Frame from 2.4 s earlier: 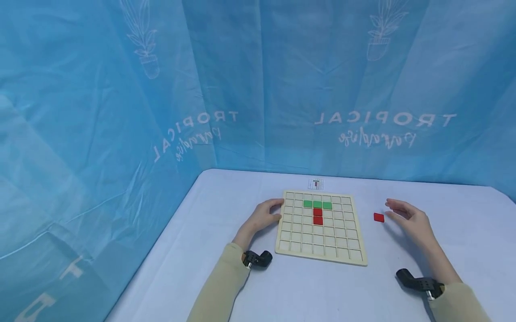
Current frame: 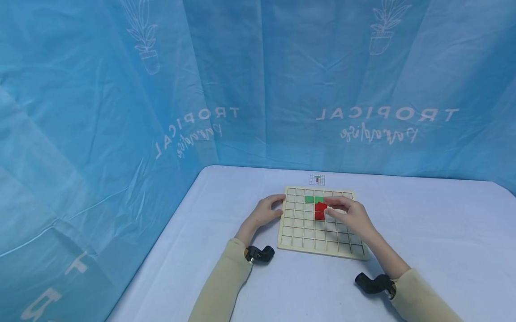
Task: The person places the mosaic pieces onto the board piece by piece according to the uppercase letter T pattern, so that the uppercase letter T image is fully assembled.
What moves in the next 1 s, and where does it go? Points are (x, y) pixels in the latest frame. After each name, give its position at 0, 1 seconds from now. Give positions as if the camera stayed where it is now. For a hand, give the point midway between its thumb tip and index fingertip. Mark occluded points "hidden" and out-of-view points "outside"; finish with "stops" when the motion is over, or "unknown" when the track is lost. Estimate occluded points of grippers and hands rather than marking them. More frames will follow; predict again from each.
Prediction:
red square mosaic tile: (322, 207) (320, 224)
right hand: (318, 204) (314, 222)

